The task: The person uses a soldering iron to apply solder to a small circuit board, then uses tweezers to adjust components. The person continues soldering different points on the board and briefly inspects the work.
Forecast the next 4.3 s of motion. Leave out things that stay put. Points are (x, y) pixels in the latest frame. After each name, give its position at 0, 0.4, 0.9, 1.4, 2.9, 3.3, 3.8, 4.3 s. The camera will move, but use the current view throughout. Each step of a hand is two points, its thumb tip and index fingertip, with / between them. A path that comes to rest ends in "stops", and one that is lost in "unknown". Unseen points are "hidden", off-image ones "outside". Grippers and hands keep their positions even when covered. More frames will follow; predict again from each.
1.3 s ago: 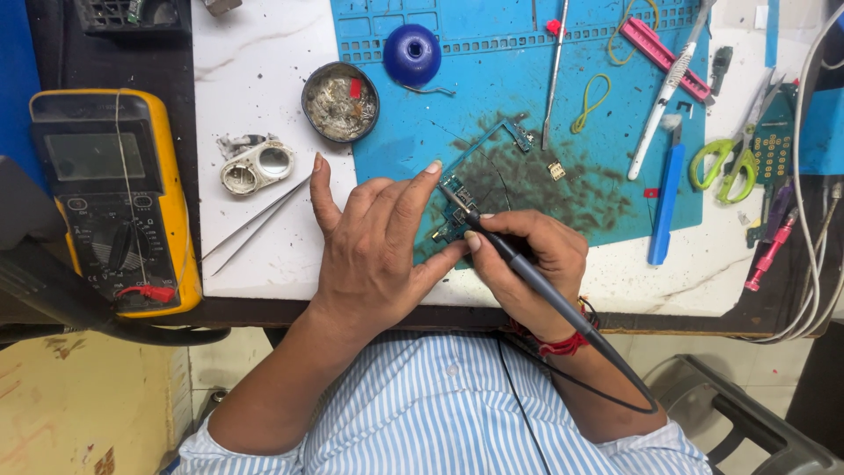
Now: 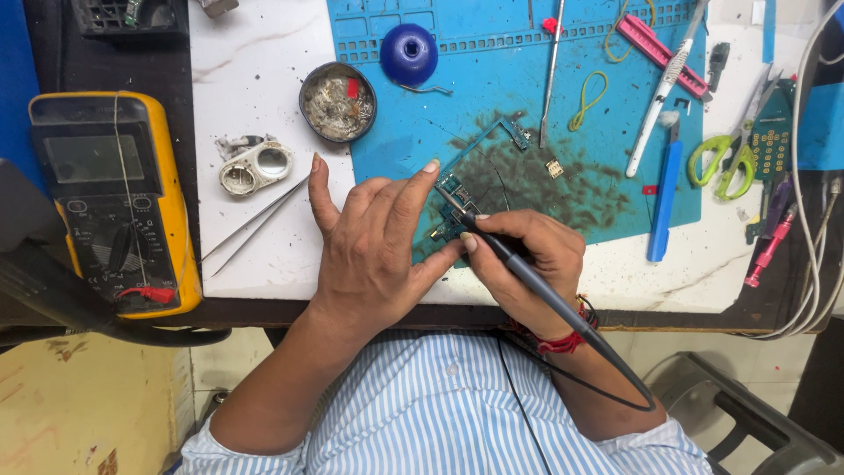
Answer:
grey-black soldering iron: (520, 269) (521, 267) (520, 268) (521, 266) (580, 245) (563, 236) stops
right hand: (474, 238)/(482, 220) (476, 235)/(485, 218) (475, 234)/(485, 218) (474, 234)/(486, 217) (536, 209)/(550, 193) (522, 201)/(537, 183) stops

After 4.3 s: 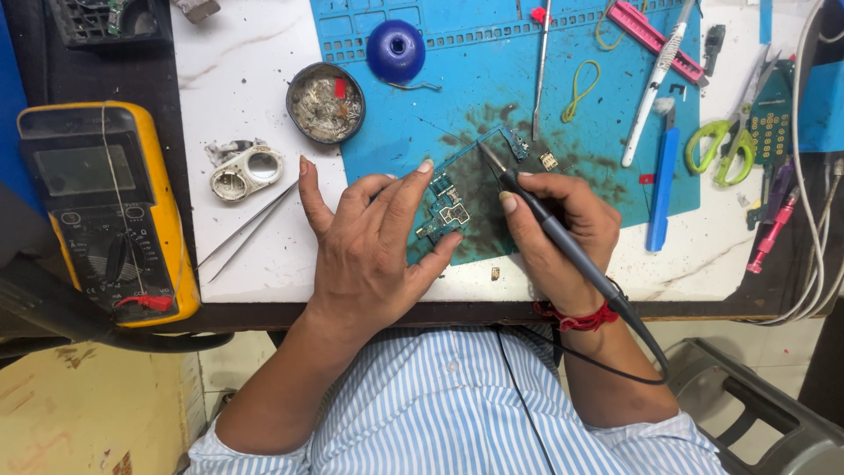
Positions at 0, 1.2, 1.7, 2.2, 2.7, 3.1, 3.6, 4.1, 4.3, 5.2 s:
grey-black soldering iron: (554, 230) (544, 240) (543, 239) (538, 242) (536, 242) (538, 241) (537, 242) (541, 239) (560, 228) (559, 225)
right hand: (509, 198)/(524, 179) (496, 209)/(511, 190) (496, 209)/(510, 189) (493, 212)/(507, 193) (491, 212)/(505, 193) (491, 212)/(505, 192) (494, 210)/(508, 190) (500, 207)/(513, 190) (518, 189)/(535, 173) (516, 189)/(530, 175)

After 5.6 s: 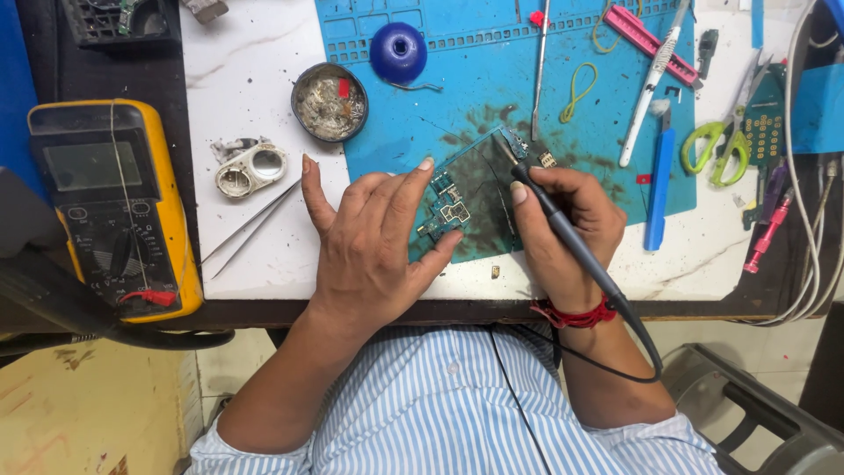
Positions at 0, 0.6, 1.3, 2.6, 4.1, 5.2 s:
grey-black soldering iron: (561, 224) (559, 224) (579, 262) (534, 274) (539, 269) (543, 256)
left hand: (458, 235)/(423, 161) (459, 237)/(423, 164) (458, 239)/(422, 165) (458, 236)/(427, 158) (455, 234)/(430, 162) (433, 235)/(431, 185)
right hand: (518, 187)/(534, 172) (516, 190)/(532, 173) (539, 224)/(549, 211) (487, 239)/(497, 229) (495, 231)/(509, 218) (511, 208)/(510, 185)

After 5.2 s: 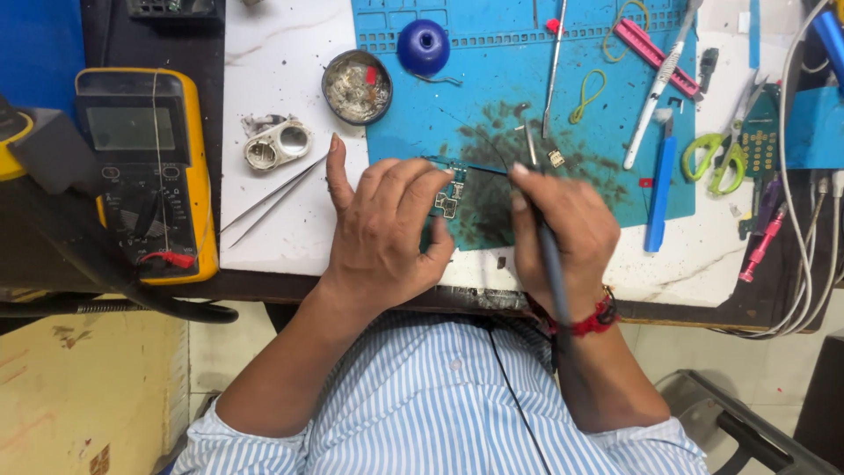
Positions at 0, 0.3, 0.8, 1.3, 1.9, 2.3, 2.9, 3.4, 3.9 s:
grey-black soldering iron: (546, 237) (522, 239) (536, 269) (535, 261) stops
left hand: (440, 221)/(441, 170) (445, 216)/(439, 168) (432, 201)/(434, 172) (443, 212)/(440, 189) stops
right hand: (517, 193)/(517, 168) (500, 200)/(505, 172) (498, 237)/(521, 203) (490, 230)/(500, 216) stops

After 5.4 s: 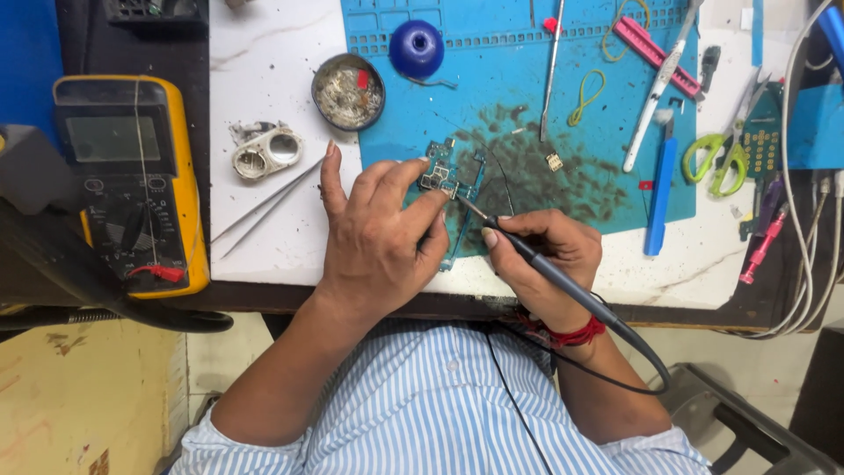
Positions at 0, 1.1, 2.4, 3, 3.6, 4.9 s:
grey-black soldering iron: (542, 265) (539, 260) (539, 249) (538, 244) (548, 259) (539, 258)
right hand: (491, 234)/(502, 223) (490, 229)/(499, 216) (493, 221)/(501, 201) (493, 219)/(498, 197) (502, 224)/(509, 215) (495, 224)/(502, 217)

